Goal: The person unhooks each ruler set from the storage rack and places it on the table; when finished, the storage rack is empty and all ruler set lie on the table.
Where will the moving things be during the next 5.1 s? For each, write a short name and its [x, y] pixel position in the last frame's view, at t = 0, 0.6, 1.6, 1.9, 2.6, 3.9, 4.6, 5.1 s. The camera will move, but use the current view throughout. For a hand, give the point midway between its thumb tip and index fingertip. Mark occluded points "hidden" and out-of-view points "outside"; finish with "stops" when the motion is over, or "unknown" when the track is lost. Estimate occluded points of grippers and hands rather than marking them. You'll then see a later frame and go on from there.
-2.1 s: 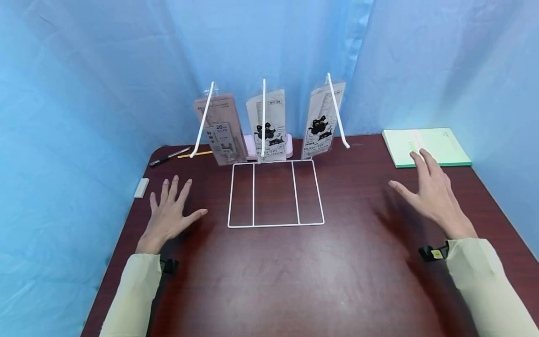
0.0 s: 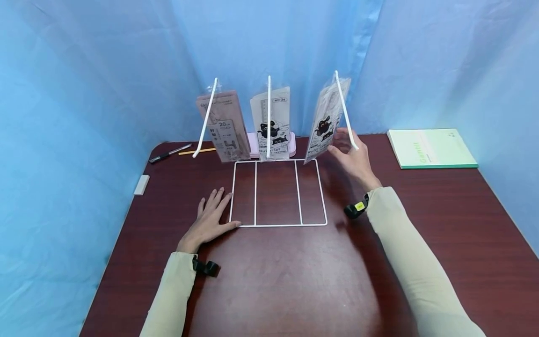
black cat ruler set packet: [326, 122] [323, 121] [325, 128] [325, 132] [328, 138] [334, 153] [336, 160] [338, 167]
right hand: [336, 139] [330, 146] [332, 157] [333, 161] [335, 168] [344, 181] [346, 189] [349, 195]

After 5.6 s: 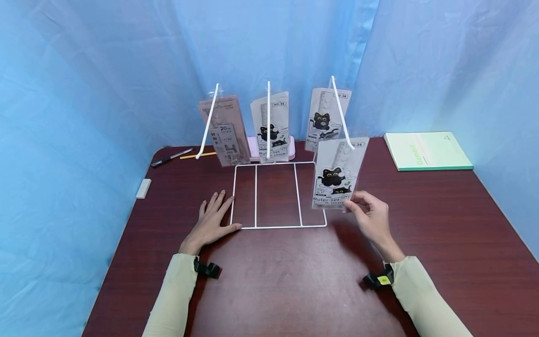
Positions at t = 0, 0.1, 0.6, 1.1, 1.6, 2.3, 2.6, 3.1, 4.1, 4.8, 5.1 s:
black cat ruler set packet: [339, 173] [338, 175] [340, 180] [344, 184] [355, 185] [383, 176] [384, 174] [381, 172] [364, 179] [356, 188] [353, 193]
right hand: [349, 201] [349, 202] [351, 207] [353, 211] [360, 213] [377, 208] [379, 207] [380, 203] [380, 204] [374, 208] [372, 211]

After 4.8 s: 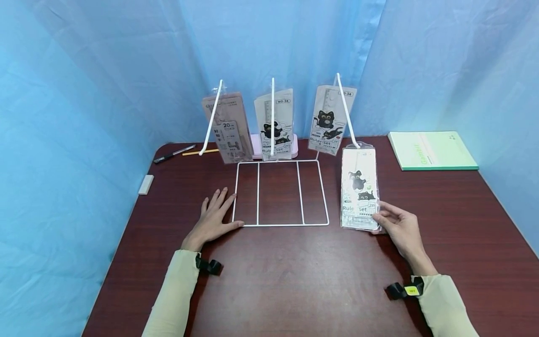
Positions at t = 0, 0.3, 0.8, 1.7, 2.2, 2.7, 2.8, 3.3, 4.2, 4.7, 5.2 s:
black cat ruler set packet: [360, 187] [356, 192] [352, 199] [349, 202] stops
right hand: [377, 208] [375, 211] [373, 214] [370, 215] [373, 206] [367, 177] [366, 170] [352, 153] [335, 143] [334, 141] [334, 146]

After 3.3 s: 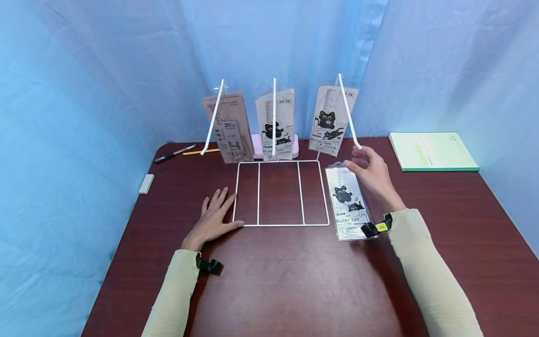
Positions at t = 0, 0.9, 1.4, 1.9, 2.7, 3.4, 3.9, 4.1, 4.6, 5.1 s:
black cat ruler set packet: [332, 120] [332, 120] [332, 121] [332, 125] [334, 131] [336, 138] [337, 145] [338, 146] [339, 151] [340, 156]
right hand: [353, 154] [336, 143] [335, 142] [335, 146] [340, 155] [341, 163] [342, 168] [343, 170] [344, 176] [345, 180]

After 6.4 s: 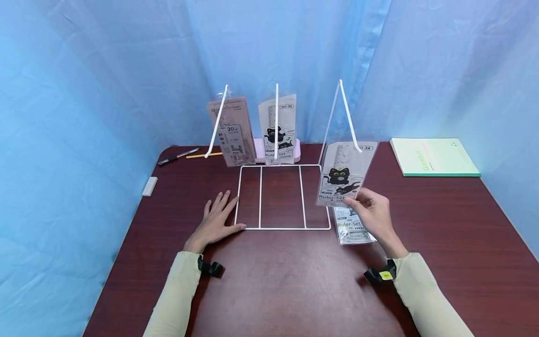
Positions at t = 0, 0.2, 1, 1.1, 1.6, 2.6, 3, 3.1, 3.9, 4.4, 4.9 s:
black cat ruler set packet: [345, 174] [346, 176] [351, 185] [351, 186] [366, 187] [402, 179] [406, 176] [407, 176] [400, 181] [397, 190] [392, 198]
right hand: [350, 201] [351, 202] [353, 211] [353, 212] [362, 211] [391, 206] [396, 204] [397, 204] [411, 200] [413, 203] [410, 207]

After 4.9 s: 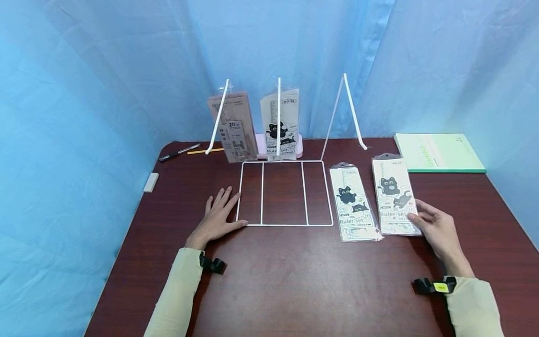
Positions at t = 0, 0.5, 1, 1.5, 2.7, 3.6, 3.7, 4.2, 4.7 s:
black cat ruler set packet: [396, 196] [390, 199] [385, 201] stops
right hand: [414, 205] [408, 207] [403, 210] [402, 212] [377, 183] [324, 168] [321, 166] [309, 158] [303, 154]

